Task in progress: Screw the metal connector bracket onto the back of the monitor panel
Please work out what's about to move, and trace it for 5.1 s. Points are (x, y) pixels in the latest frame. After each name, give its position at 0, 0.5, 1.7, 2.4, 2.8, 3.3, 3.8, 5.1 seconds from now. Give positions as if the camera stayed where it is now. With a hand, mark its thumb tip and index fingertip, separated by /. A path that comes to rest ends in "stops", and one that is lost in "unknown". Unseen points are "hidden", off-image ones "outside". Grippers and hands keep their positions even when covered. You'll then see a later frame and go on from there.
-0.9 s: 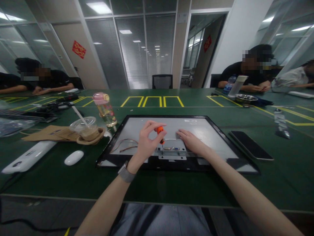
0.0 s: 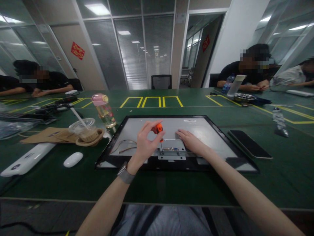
orange and black screwdriver: (160, 136) (154, 134) (173, 138) (177, 137) (175, 137) (177, 139) stops
left hand: (164, 131)/(163, 122) (154, 126)/(152, 117) (171, 134)/(174, 126) (174, 128)/(180, 122) (171, 127)/(178, 120) (174, 129)/(182, 126) (181, 134)/(180, 130) (179, 134)/(182, 128)

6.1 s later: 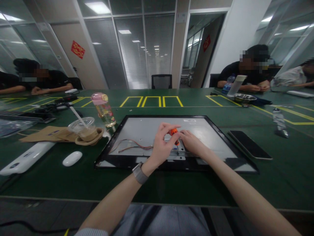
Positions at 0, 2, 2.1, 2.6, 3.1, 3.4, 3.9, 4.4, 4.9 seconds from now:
left hand: (179, 133)/(181, 128) (178, 132)/(181, 130) (174, 130)/(180, 128) stops

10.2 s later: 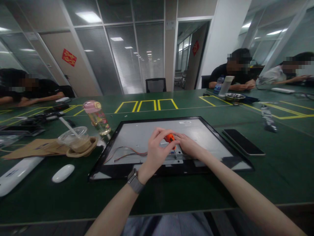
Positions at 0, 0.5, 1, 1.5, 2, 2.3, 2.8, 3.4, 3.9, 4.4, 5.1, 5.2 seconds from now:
left hand: (178, 140)/(175, 134) (175, 138)/(176, 133) (173, 137)/(175, 133) (170, 135)/(173, 132) (171, 134)/(173, 130) (167, 132)/(174, 128) (167, 133)/(173, 127) (166, 133)/(172, 125) (169, 134)/(174, 127) (171, 135)/(173, 128) (174, 137)/(172, 135) (174, 137)/(172, 134)

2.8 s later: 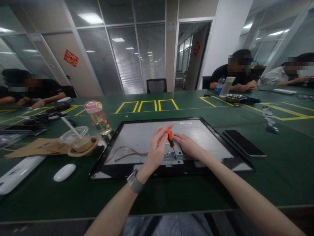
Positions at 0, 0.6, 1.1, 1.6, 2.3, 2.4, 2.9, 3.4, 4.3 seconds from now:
left hand: (167, 133)/(173, 127) (167, 134)/(172, 126) (169, 134)/(174, 128) (171, 136)/(173, 128) (174, 138)/(172, 135) (174, 137)/(172, 135) (171, 136)/(173, 132) (171, 135)/(172, 131) (168, 134)/(171, 128)

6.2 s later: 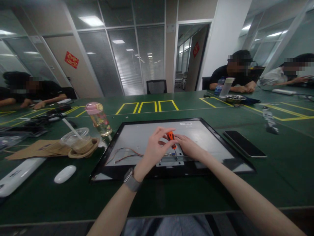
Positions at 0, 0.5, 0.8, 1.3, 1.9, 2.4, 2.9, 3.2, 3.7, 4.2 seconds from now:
orange and black screwdriver: (173, 144) (173, 144) (174, 143) (169, 146) (167, 143) (166, 142) (164, 142) (163, 143) (167, 145) (169, 147)
left hand: (175, 140)/(175, 130) (176, 140)/(178, 133) (170, 137)/(177, 130) (166, 140)/(170, 134) (163, 138)/(166, 130) (161, 138)/(165, 129) (161, 137)/(162, 130) (161, 138)/(161, 132) (165, 140)/(167, 134) (170, 145)/(170, 136)

